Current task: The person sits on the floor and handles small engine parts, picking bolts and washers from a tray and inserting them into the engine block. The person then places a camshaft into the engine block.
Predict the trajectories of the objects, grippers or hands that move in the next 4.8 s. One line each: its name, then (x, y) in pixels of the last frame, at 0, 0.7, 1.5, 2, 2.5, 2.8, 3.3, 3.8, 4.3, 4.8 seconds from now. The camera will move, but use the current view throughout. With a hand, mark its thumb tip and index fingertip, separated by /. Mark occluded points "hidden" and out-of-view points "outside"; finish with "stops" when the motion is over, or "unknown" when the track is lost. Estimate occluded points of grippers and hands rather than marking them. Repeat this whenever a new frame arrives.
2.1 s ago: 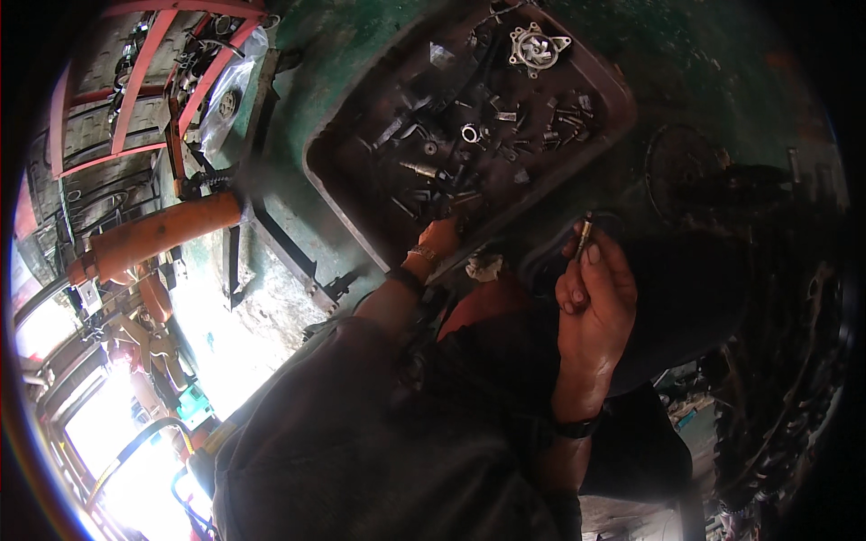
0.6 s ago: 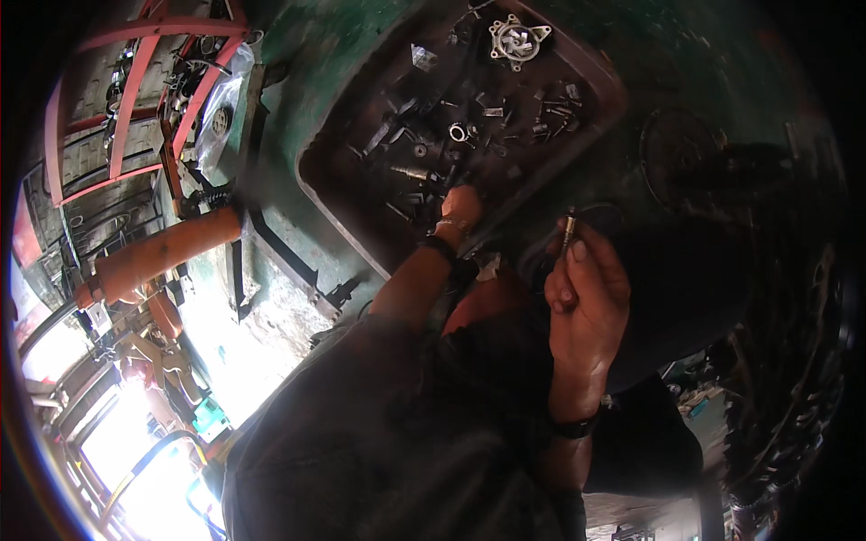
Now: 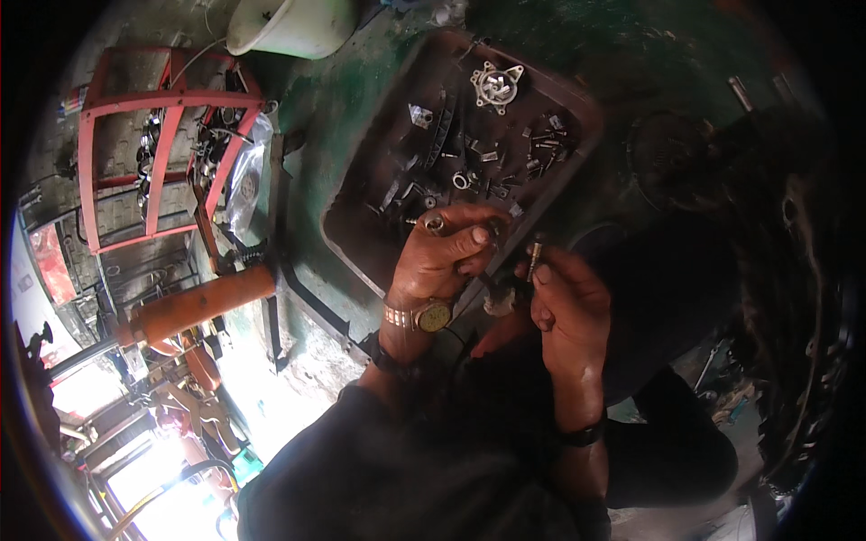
brass-coloured bolt: (534, 257) (542, 271) (563, 257) (558, 248) (557, 246) (552, 246) (553, 246) (556, 245) (553, 246) (547, 246)
small dark bolt: (492, 233) (526, 262) (449, 215) hidden hidden hidden hidden hidden hidden hidden
left hand: (483, 233)/(495, 214) (516, 251)/(532, 236) (443, 222)/(449, 209) (457, 287)/(455, 285) (475, 268)/(470, 267) (459, 267)/(454, 261) (466, 270)/(462, 265) (467, 262)/(466, 256) (484, 220)/(475, 209) (481, 208)/(476, 188)
right hand: (543, 271)/(534, 250) (551, 286)/(536, 267) (571, 274)/(558, 254) (569, 266)/(554, 242) (569, 260)/(555, 239) (560, 257)/(552, 237) (562, 258)/(551, 238) (570, 261)/(554, 239) (566, 261)/(550, 242) (560, 261)/(544, 242)

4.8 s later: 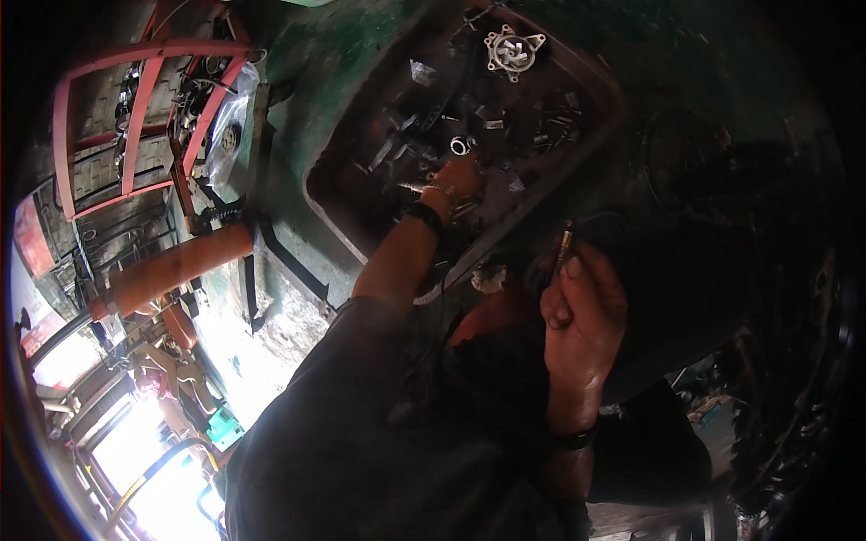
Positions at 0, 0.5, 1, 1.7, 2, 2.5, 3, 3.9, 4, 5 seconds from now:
brass-coloured bolt: (564, 245) (560, 245) (562, 247) (561, 235) (560, 236) (561, 246) (587, 244) hidden hidden (582, 243)
left hand: (478, 176)/(474, 155) (456, 172)/(456, 154) (473, 186)/(477, 168) (489, 179)/(484, 153) (481, 185)/(483, 158) (499, 204)/(493, 178) (494, 211)/(477, 181) (483, 199)/(474, 173) (482, 200)/(474, 173) (477, 171)/(466, 146)
right hand: (577, 264)/(562, 240) (572, 261)/(559, 236) (572, 265)/(557, 239) (569, 263)/(553, 243) (568, 262)/(551, 246) (569, 263)/(552, 241) (597, 263)/(582, 238) unknown

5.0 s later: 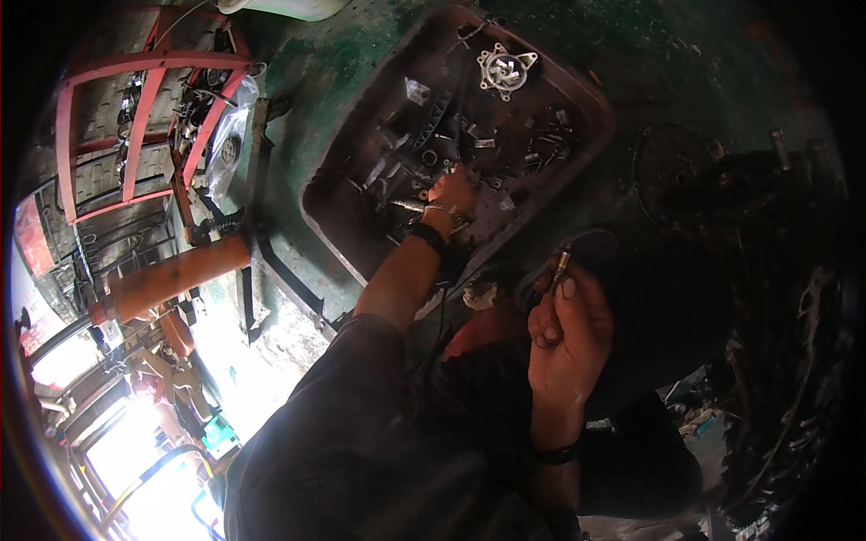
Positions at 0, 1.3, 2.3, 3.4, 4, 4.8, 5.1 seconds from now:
left hand: (470, 189)/(459, 164) (477, 165)/(469, 144) (473, 202)/(465, 194) (465, 230)/(453, 212) (411, 239)/(412, 239) (415, 246)/(415, 250) (431, 241)/(431, 243)
right hand: (572, 282)/(553, 269) (565, 282)/(555, 255) (563, 282)/(553, 258) (574, 282)/(566, 258) stops

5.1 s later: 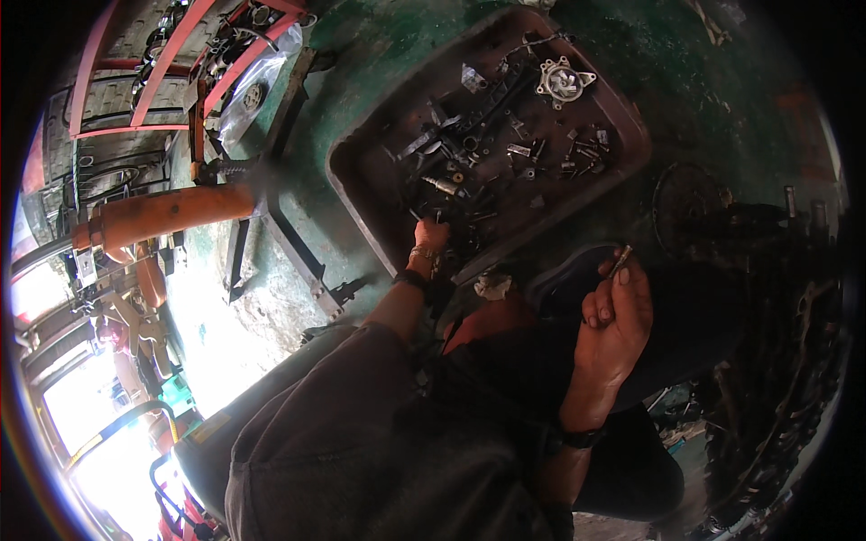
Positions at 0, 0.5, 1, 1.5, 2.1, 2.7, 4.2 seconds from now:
shiny stepped metal cylinder: (441, 185) (450, 174) (471, 158) stops
left hand: (444, 228)/(443, 229) (455, 216)/(456, 214) (463, 172)/(460, 161) (471, 219)/(471, 217) (467, 204)/(465, 203) (470, 217)/(461, 209) (462, 200)/(462, 195)

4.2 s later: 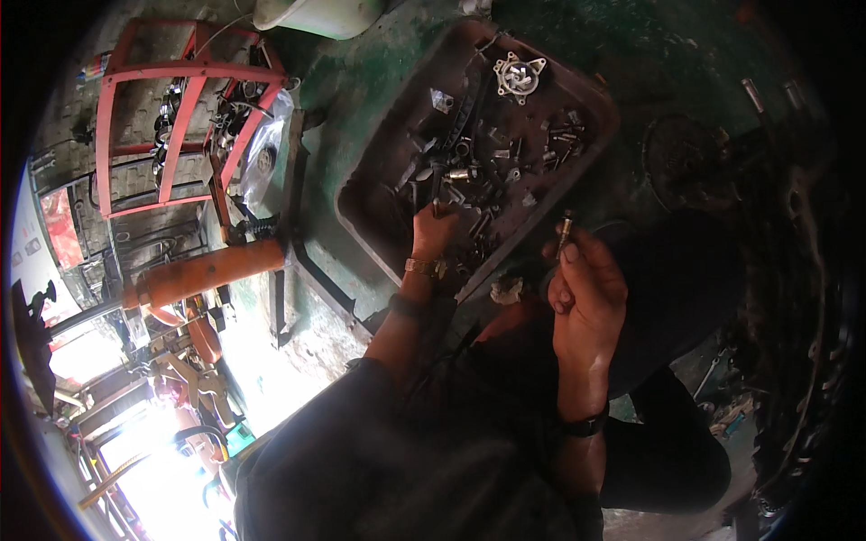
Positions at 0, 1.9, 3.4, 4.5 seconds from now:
left hand: (455, 214)/(455, 210) (480, 261)/(479, 256) (463, 271)/(453, 274) (439, 278)/(433, 280)

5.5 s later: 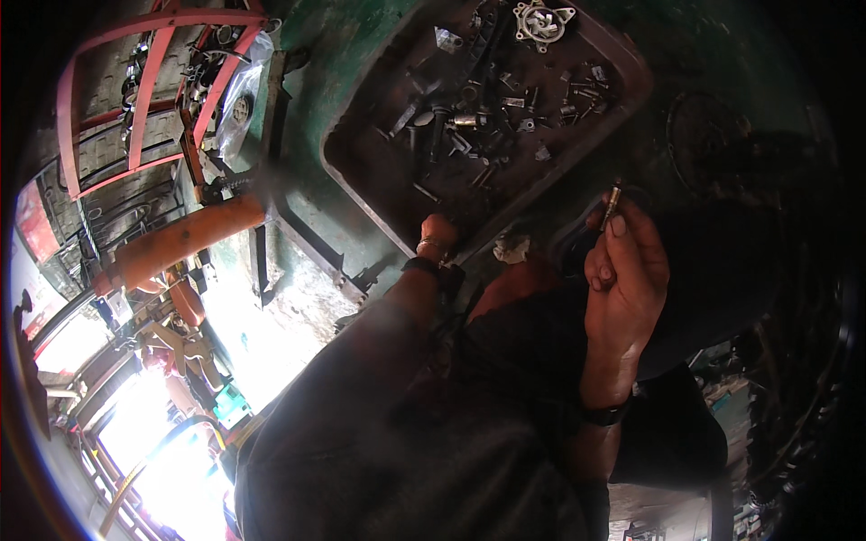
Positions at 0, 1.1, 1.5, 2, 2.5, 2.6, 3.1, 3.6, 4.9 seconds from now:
left hand: (455, 224)/(448, 226) (481, 206)/(475, 210) (474, 193)/(466, 196) (464, 194)/(457, 198) (464, 222)/(454, 221) (470, 222)/(460, 221) (474, 213)/(470, 215) (472, 216)/(466, 218) (464, 199)/(469, 197)

